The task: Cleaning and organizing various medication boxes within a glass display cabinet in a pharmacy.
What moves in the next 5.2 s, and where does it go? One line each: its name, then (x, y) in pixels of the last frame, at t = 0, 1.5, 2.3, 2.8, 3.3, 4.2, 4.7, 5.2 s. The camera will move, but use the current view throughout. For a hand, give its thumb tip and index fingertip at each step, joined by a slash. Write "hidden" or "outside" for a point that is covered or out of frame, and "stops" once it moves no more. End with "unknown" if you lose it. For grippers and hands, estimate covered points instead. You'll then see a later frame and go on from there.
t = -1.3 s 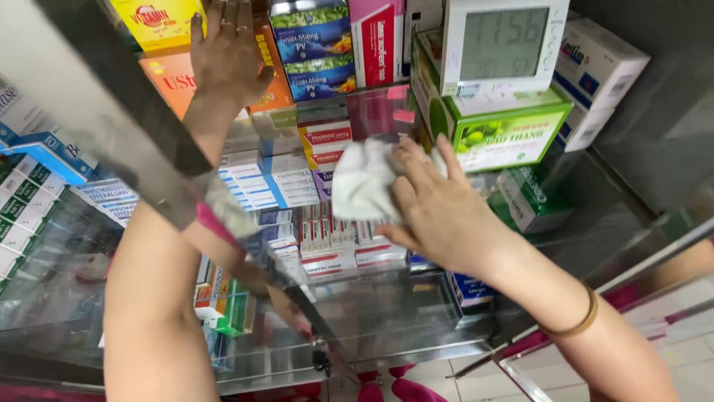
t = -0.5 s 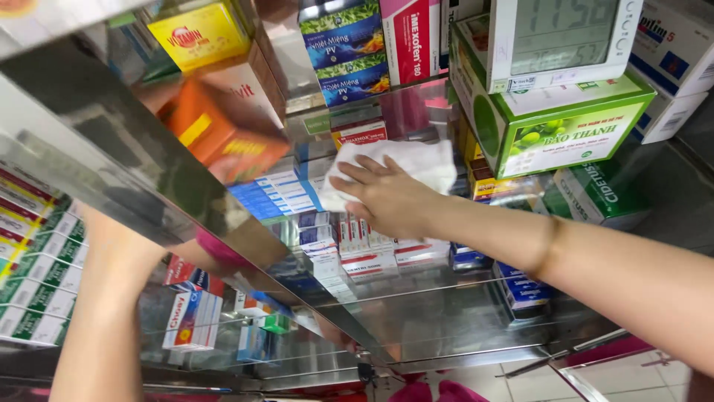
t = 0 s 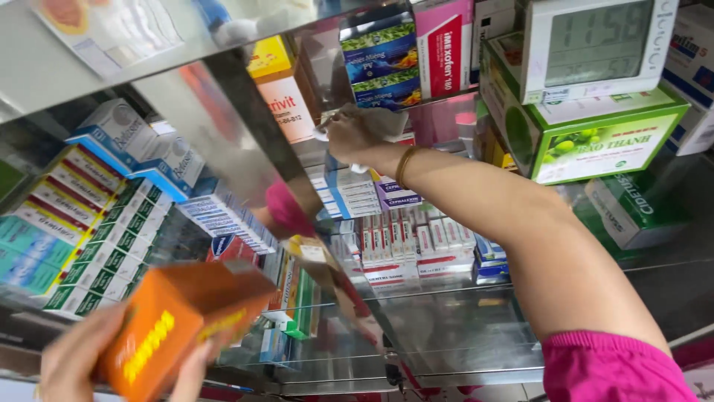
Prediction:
white cleaning cloth: (363, 128) (310, 250) (512, 381) (468, 349) (498, 318) (494, 351) (488, 354) (486, 377)
orange Boganic box: (184, 324) outside (455, 393) (458, 379) (471, 355) (461, 349) (498, 390) outside
left hand: (206, 329)/(122, 311) outside outside/(442, 371) (454, 372)/(441, 355) (473, 375)/(443, 354) (447, 353)/(415, 330) (466, 355)/(447, 323) (460, 365)/(454, 332)
right hand: (335, 142)/(329, 138) (334, 281)/(301, 287) outside/(493, 394) (468, 354)/(455, 327) (495, 308)/(486, 293) (490, 347)/(485, 331) (490, 339)/(461, 314) (498, 367)/(476, 337)

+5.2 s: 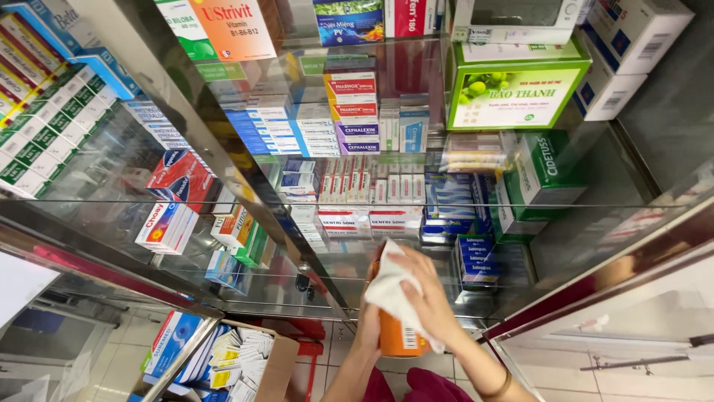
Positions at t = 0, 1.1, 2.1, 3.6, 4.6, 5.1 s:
white cleaning cloth: (394, 288) (406, 302) (417, 257) (414, 253) stops
orange Boganic box: (399, 318) (360, 332) (282, 12) outside stops
blue Nhiet Mieng PV box: outside outside outside outside (362, 70) (362, 70)
blue Nhiet Mieng PV box: (350, 25) (350, 25) (350, 25) (350, 25) (350, 25) (364, 16)
left hand: (377, 280)/(381, 256) (337, 361)/(327, 297) (284, 28)/outside (334, 5)/outside (348, 16)/outside (338, 32)/outside
right hand: (405, 280)/(394, 256) (414, 298)/(402, 291) (413, 245)/(411, 244) stops

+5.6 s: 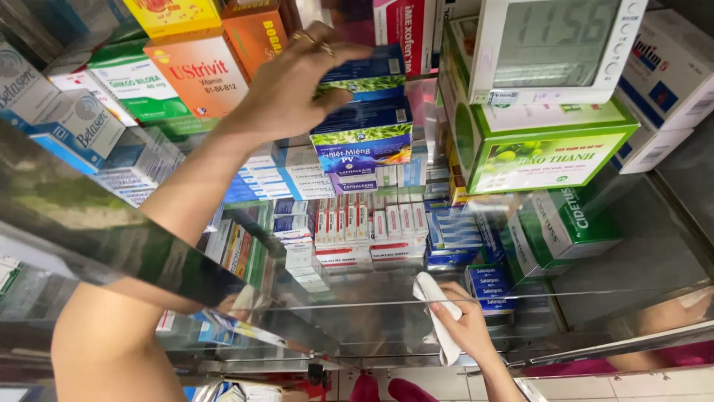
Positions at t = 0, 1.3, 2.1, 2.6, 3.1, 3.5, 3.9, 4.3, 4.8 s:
white cleaning cloth: (438, 316) (336, 158) (313, 91) (321, 249) (351, 136) (307, 238) (474, 305) (482, 369) (457, 361)
blue Nhiet Mieng PV box: (363, 137) (205, 179) (231, 161) (195, 187) (186, 192) (188, 185) (79, 300) outside (438, 379)
blue Nhiet Mieng PV box: (363, 74) (176, 150) (207, 134) (166, 152) (158, 157) (189, 181) stops
left hand: (347, 94)/(365, 48) (168, 217)/(144, 158) (183, 196)/(163, 175) (198, 202)/(148, 141) (187, 212)/(139, 162) (188, 233)/(135, 194) (123, 324)/(46, 323) outside (456, 396)/(426, 363)
right hand: (432, 306)/(427, 306) (317, 191)/(325, 141) (310, 108)/(304, 79) (328, 303)/(303, 257) (332, 147)/(330, 126) (304, 283)/(282, 247) (476, 368)/(461, 316) (492, 382)/(483, 352) (474, 386)/(457, 346)

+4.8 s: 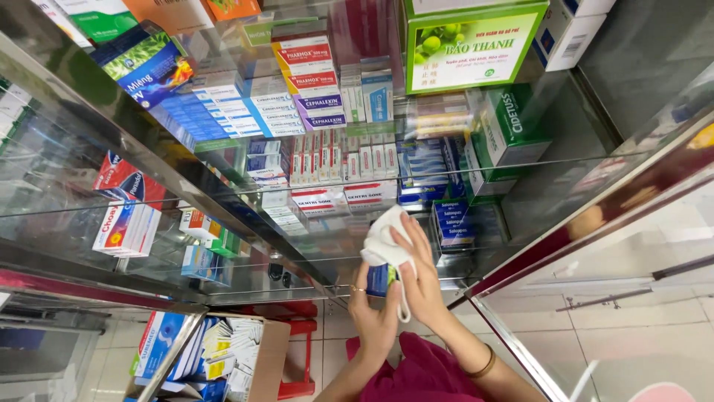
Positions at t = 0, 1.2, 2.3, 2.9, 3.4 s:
white cleaning cloth: (388, 246) (387, 284) (409, 251) (409, 247) (411, 254)
blue Nhiet Mieng PV box: (382, 277) (344, 269) (391, 275) (389, 268) (393, 287)
left hand: (393, 285)/(370, 262) (338, 269)/(340, 242) (390, 273)/(357, 231) (388, 276)/(363, 222) (386, 269)/(367, 227)
right hand: (401, 264)/(389, 234) (394, 292)/(377, 273) (406, 242)/(385, 236) (408, 244)/(391, 242) (415, 253)/(399, 230)

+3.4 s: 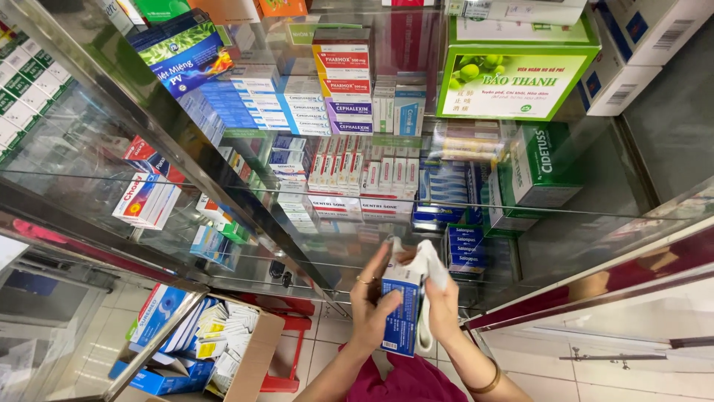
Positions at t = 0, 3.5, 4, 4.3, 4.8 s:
white cleaning cloth: (426, 279) (430, 243) (427, 251) stops
blue Nhiet Mieng PV box: (402, 309) (337, 0) stops
white digital clock: (517, 9) hidden (416, 101) (221, 290) outside
right hand: (431, 279)/(417, 252) (432, 237)/(438, 232) stops

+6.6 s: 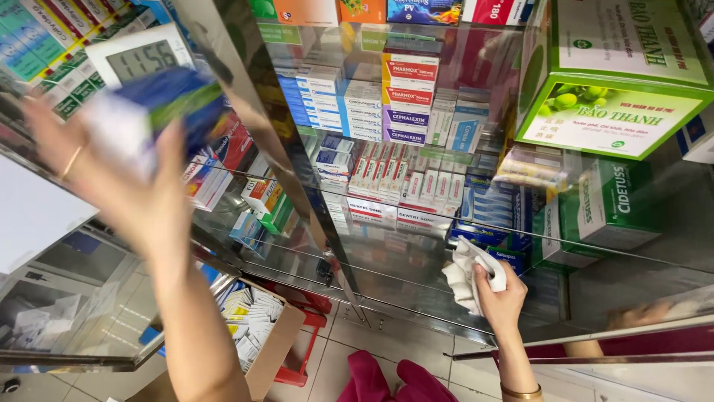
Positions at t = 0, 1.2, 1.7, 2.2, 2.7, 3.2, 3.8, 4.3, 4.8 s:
white cleaning cloth: (471, 275) (456, 256) (438, 263) (474, 275) (456, 287) (450, 298) (449, 288) (449, 290) (430, 298)
blue Nhiet Mieng PV box: (156, 117) (412, 292) (416, 291) (419, 297) (435, 319) (425, 305) (434, 308) (418, 304) (405, 294)
left hand: (187, 143)/(62, 105) (431, 312)/(399, 276) (433, 312)/(402, 269) (397, 282)/(394, 259) (459, 329)/(437, 276) (430, 293)/(428, 256) (418, 295)/(389, 252) (417, 309)/(401, 254) (403, 279)/(397, 251)
right hand: (477, 267)/(486, 263) (426, 280)/(424, 252) (432, 278)/(431, 258) (468, 284)/(464, 268) (463, 276)/(449, 261) (464, 317)/(453, 280) (461, 296)/(443, 271) (447, 299)/(440, 282) (406, 353)/(422, 292)

